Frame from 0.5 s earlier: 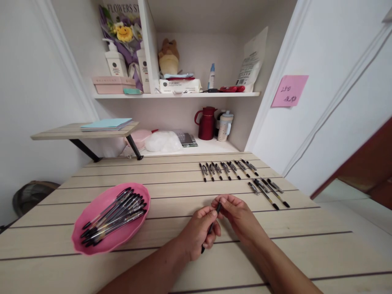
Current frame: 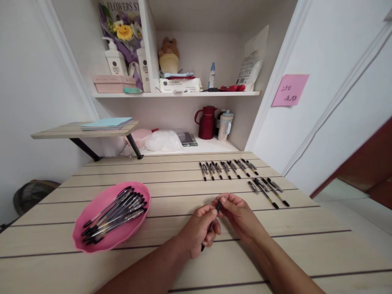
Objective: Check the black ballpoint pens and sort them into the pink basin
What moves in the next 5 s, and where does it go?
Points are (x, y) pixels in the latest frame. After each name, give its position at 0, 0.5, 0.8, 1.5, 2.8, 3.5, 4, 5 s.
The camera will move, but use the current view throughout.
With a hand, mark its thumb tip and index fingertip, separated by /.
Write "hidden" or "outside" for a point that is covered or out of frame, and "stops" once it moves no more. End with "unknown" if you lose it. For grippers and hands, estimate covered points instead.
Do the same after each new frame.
clear and black pen cap: (219, 203) (234, 188) (260, 194) (257, 181) (239, 177) (240, 183) (241, 179) (252, 186)
right hand: (222, 199)/(220, 204) (237, 189)/(235, 187) (260, 195)/(260, 194) (263, 188)/(257, 187) (240, 180)/(245, 183) (245, 184)/(246, 187) (242, 184)/(244, 187) (263, 195)/(266, 201)

